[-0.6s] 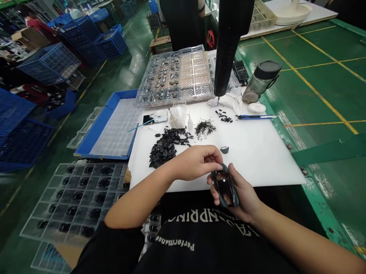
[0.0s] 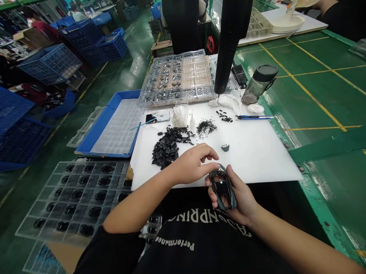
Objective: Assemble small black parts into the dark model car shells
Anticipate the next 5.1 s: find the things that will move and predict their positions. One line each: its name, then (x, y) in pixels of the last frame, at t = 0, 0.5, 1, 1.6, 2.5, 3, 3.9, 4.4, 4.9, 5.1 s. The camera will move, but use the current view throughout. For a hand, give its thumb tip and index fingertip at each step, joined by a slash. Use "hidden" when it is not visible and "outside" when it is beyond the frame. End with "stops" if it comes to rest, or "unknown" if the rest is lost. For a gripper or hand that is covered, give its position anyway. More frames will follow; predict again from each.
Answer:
dark model car shell: (222, 189) (216, 190) (213, 180) (216, 178) (216, 167) stops
left hand: (219, 166)/(218, 162) (216, 168)/(212, 171) (208, 147)/(212, 161) (215, 159)/(213, 160) (189, 166)/(196, 173) (188, 165)/(196, 171) (188, 164)/(195, 171) (190, 167)/(195, 170) (188, 146)/(190, 146) (192, 145)/(192, 147)
right hand: (225, 164)/(209, 178) (219, 167)/(200, 188) (218, 159)/(201, 166) (219, 157)/(203, 176) (223, 151)/(204, 153) stops

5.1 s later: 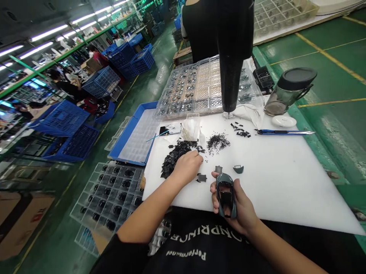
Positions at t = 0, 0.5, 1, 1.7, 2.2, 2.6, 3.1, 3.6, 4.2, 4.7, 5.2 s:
dark model car shell: (226, 196) (224, 194) (222, 195) (221, 196) (218, 197) (218, 193) (223, 200) (234, 197) (230, 197) stops
black electric screwdriver: (234, 46) (234, 46) (234, 46) (234, 46) (234, 46) (234, 46) (234, 46) (234, 46) (208, 132) (210, 152) (210, 158)
left hand: (202, 160)/(203, 163) (188, 169)/(189, 165) (210, 186)/(218, 189) (207, 186)/(218, 178) (209, 199)/(213, 167) (211, 196)/(211, 170) (219, 176)/(213, 180) unknown
right hand: (234, 176)/(214, 173) (231, 174)/(212, 172) (225, 174)/(208, 179) (223, 174)/(207, 188) (223, 185)/(217, 181) (214, 199)/(212, 186) (225, 184)/(213, 183) (235, 181)/(226, 180) stops

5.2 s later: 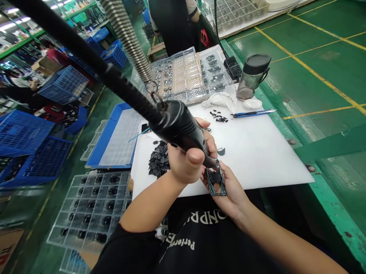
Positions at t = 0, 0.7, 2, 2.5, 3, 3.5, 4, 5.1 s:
dark model car shell: (216, 178) (217, 183) (250, 150) (250, 150) (250, 150) (250, 150) (250, 150) (234, 170)
black electric screwdriver: (184, 132) (190, 141) (164, 124) (167, 127) (165, 125) (159, 125) (153, 125) (180, 32)
left hand: (195, 151)/(206, 126) (218, 165)/(210, 126) (174, 131)/(181, 113) (179, 144)/(192, 118) (180, 142)/(193, 117) (173, 146)/(194, 115) (166, 149)/(193, 116) (206, 138)/(204, 119)
right hand: (217, 160)/(212, 161) (217, 161)/(213, 161) (212, 155)/(209, 149) (210, 159)/(212, 163) (209, 166)/(209, 160) (214, 163)/(215, 165) (212, 166)/(214, 164) (242, 157)/(220, 158)

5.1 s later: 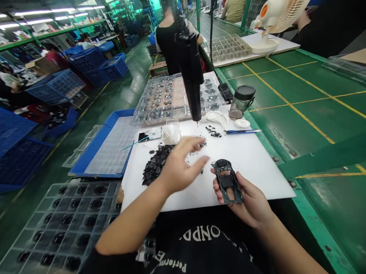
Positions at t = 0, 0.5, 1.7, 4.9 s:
dark model car shell: (227, 182) (216, 188) (212, 192) hidden
left hand: (205, 151)/(204, 134) (211, 173)/(214, 169) (204, 172)/(205, 162) (96, 182)/(93, 182)
right hand: (234, 170)/(214, 170) (221, 178)/(207, 183) (218, 178)/(204, 178) unknown

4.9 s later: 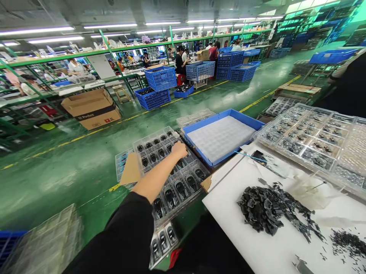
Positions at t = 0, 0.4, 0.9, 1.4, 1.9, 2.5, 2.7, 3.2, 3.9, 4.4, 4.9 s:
dark model car shell: hidden (256, 244) outside outside outside outside outside outside outside outside outside
small dark panel with tabs: (302, 266) (302, 266) (302, 266) (292, 272) (287, 267) outside outside hidden hidden hidden hidden
left hand: (189, 151)/(186, 148) (243, 232)/(253, 228) outside (288, 270)/(289, 266) (287, 273)/(285, 261) outside outside outside outside outside outside

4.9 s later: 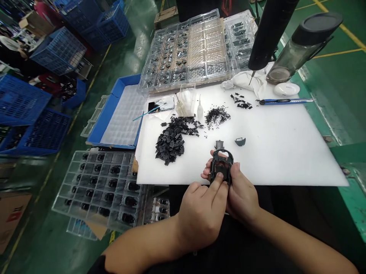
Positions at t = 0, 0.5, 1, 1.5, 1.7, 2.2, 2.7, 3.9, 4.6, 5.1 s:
dark model car shell: (221, 169) (219, 173) (214, 175) (213, 176) (212, 174) (213, 175) (223, 175) (234, 166) (225, 171) (221, 175)
left hand: (220, 199)/(226, 183) (222, 194)/(218, 171) (216, 190)/(209, 155) (214, 188)/(206, 155) (217, 188)/(206, 155) (215, 186)/(208, 157) (229, 204)/(217, 152) (199, 151)/(200, 152) (220, 157)/(221, 158) (217, 159)/(217, 154)
right hand: (235, 159)/(215, 155) (233, 156)/(213, 156) (208, 172)/(206, 184) (206, 175)/(205, 181) (210, 173)/(205, 178) (209, 168)/(209, 182) (229, 156)/(210, 162) (242, 149)/(222, 150) (232, 153)/(215, 161) (227, 156)/(213, 163)

